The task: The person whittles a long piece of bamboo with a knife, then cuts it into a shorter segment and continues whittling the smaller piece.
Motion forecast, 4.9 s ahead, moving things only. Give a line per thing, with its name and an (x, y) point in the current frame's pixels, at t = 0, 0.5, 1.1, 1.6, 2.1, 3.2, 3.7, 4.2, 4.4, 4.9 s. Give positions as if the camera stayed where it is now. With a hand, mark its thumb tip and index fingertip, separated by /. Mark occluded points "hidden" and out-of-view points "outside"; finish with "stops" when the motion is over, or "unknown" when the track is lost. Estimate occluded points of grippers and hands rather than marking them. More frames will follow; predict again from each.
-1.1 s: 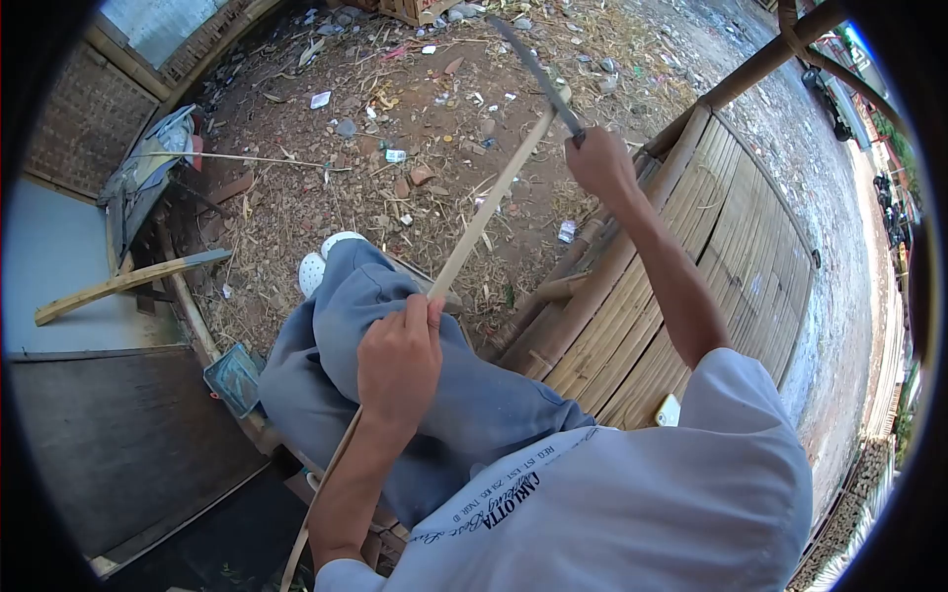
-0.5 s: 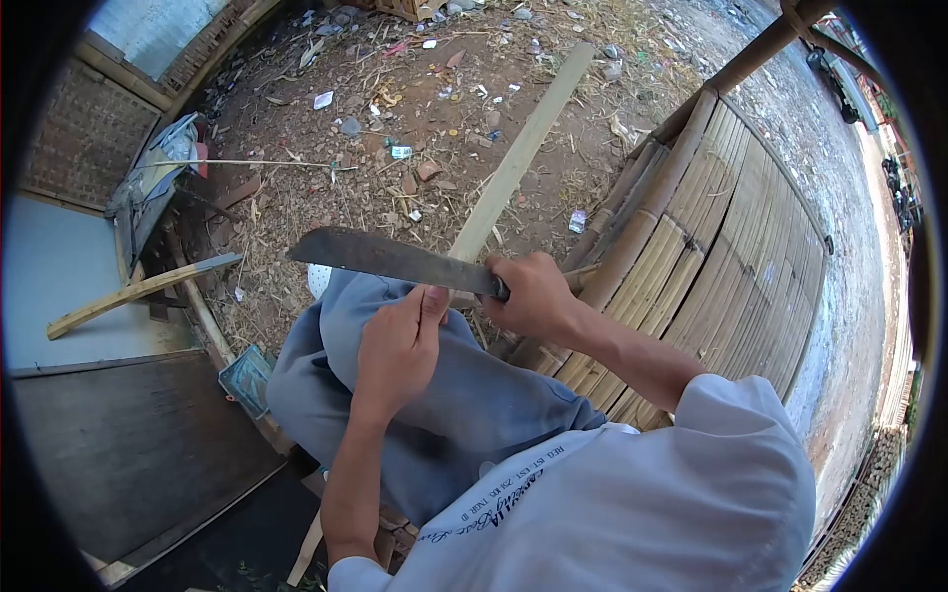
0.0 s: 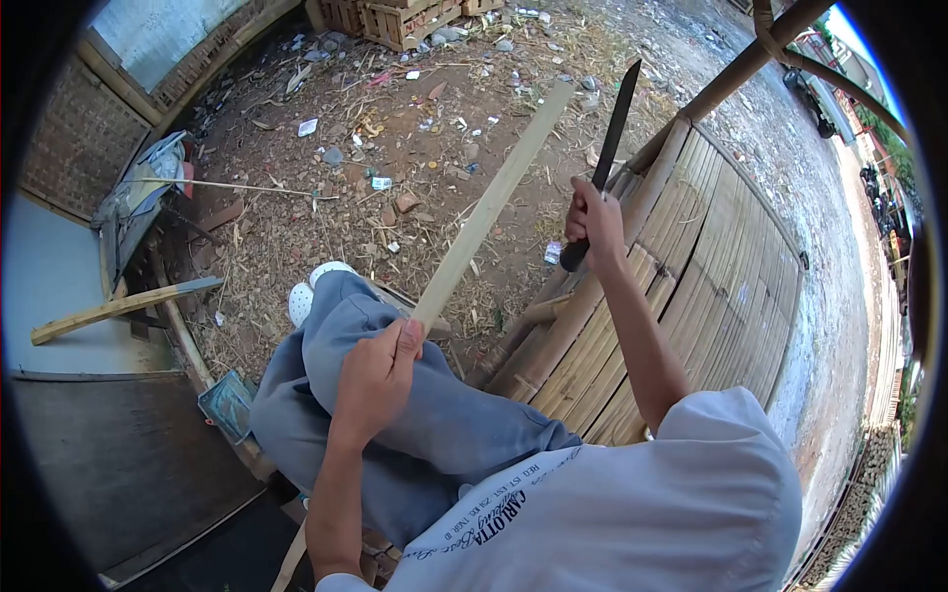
long bamboo strip: (437, 296) (387, 383) (329, 406) (316, 410) (309, 422) (339, 411) (342, 416) (325, 436) (318, 446) (310, 455)
black-handled machete knife: (606, 160) (505, 247) (525, 212) (562, 185) (511, 232) (367, 368) (367, 394) (382, 364) (395, 338) (367, 369)
left hand: (412, 317)/(406, 354) (321, 438)/(309, 409) (266, 474)/(267, 487) (260, 473)/(247, 477) (266, 480)/(246, 479) (288, 504)/(272, 506) (293, 502)/(278, 502) (283, 518)/(264, 521) stops
right hand: (575, 174)/(584, 199) (467, 246)/(475, 266) (495, 187)/(507, 208) (536, 165)/(545, 190) (493, 241)/(498, 250) (376, 390)/(383, 405) (381, 395)/(393, 403) (386, 380)/(397, 395) (400, 355)/(411, 369) (375, 388)/(386, 400)

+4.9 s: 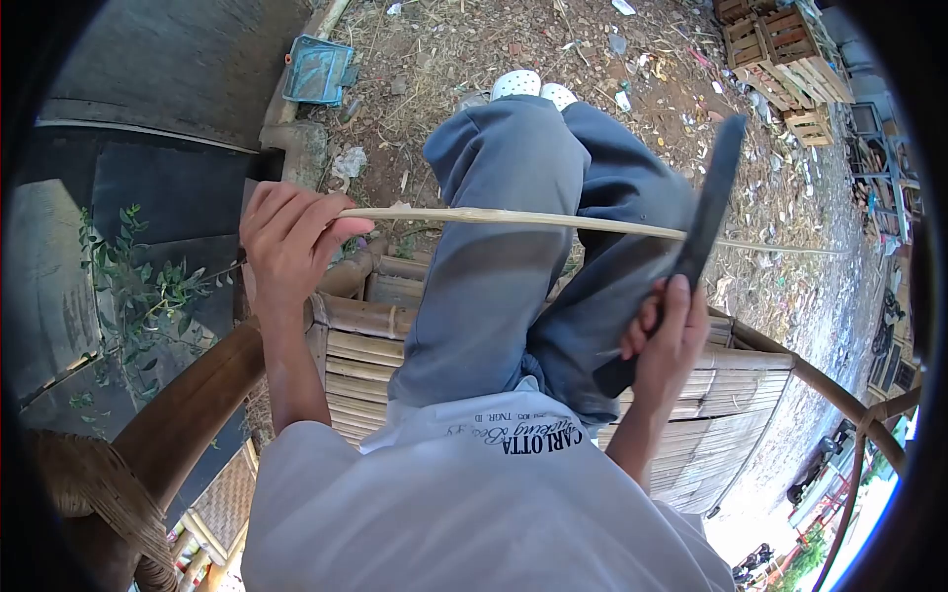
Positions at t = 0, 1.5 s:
long bamboo strip: (536, 219) (528, 245)
black-handled machete knife: (693, 256) (565, 264)
left hand: (371, 219)/(341, 197) (419, 258)/(397, 246)
right hand: (680, 272)/(655, 281) (543, 309)/(537, 319)

